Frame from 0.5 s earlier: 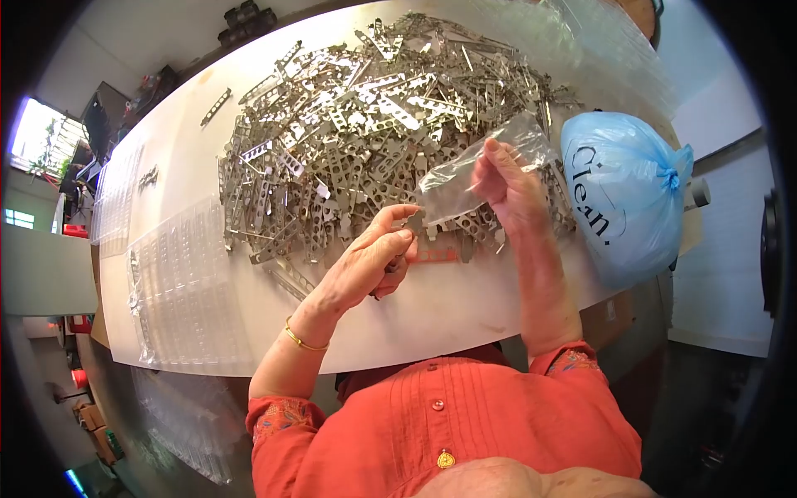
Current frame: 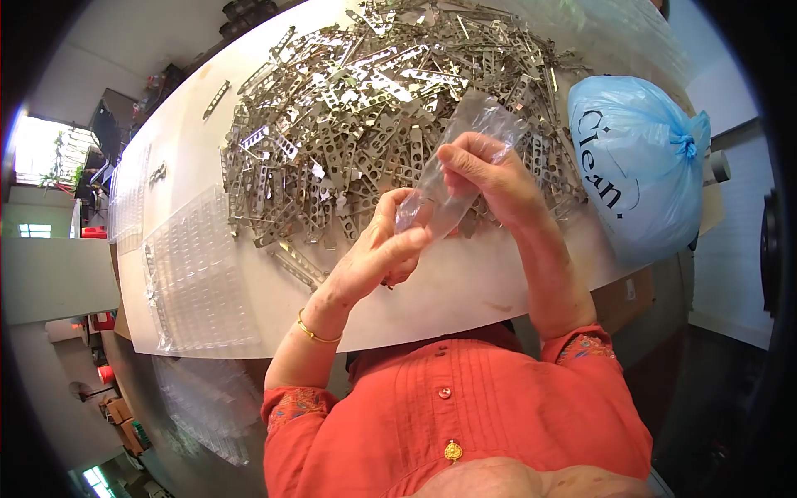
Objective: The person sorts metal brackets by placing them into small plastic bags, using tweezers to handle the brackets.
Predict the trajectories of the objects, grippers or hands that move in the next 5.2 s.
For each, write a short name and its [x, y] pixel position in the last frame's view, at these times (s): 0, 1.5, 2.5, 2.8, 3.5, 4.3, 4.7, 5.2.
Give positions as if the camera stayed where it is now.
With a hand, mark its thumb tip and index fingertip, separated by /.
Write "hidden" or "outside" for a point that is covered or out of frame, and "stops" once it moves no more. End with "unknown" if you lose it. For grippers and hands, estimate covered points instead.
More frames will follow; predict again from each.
small clear plastic bag: [456, 168] [406, 169] [404, 192] [394, 192] [415, 222] [408, 229] [410, 230] [405, 223]
perforated metal bracket: [406, 239] [394, 229] [380, 234] [382, 230] [400, 233] [403, 232] [409, 227] [405, 222]
left hand: [417, 237]/[420, 195] [396, 243]/[390, 197] [379, 240]/[382, 209] [377, 239]/[381, 225] [389, 260]/[395, 237] [391, 258]/[392, 247] [394, 250]/[390, 239] [374, 246]/[372, 243]
right hand: [450, 145]/[450, 163] [392, 237]/[392, 233] [402, 238]/[391, 239] [404, 225]/[388, 206] [410, 257]/[384, 213] [409, 221]/[409, 222] [412, 217]/[419, 223] [416, 198]/[422, 210]

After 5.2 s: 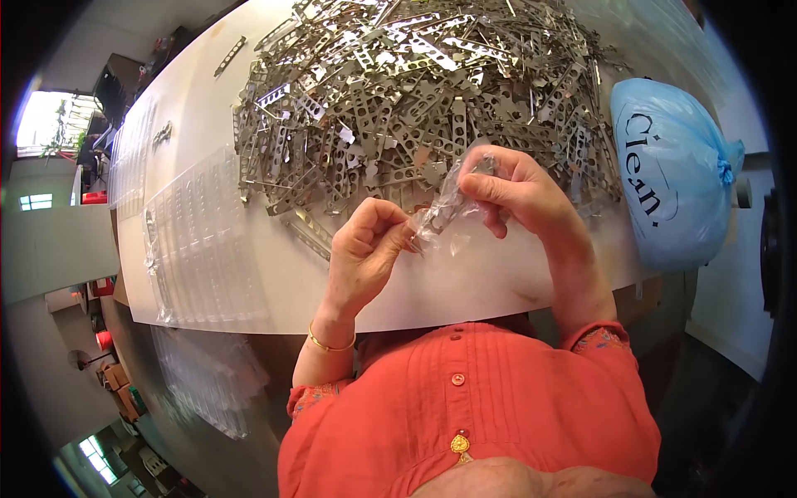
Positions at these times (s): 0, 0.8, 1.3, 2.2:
small clear plastic bag: [450, 203] [451, 193] [445, 195] [431, 191]
perforated metal bracket: [450, 202] [450, 196] [448, 193] [434, 188]
left hand: [411, 225]/[408, 222] [398, 230]/[397, 228] [398, 221]/[408, 216] [397, 226]/[385, 199]

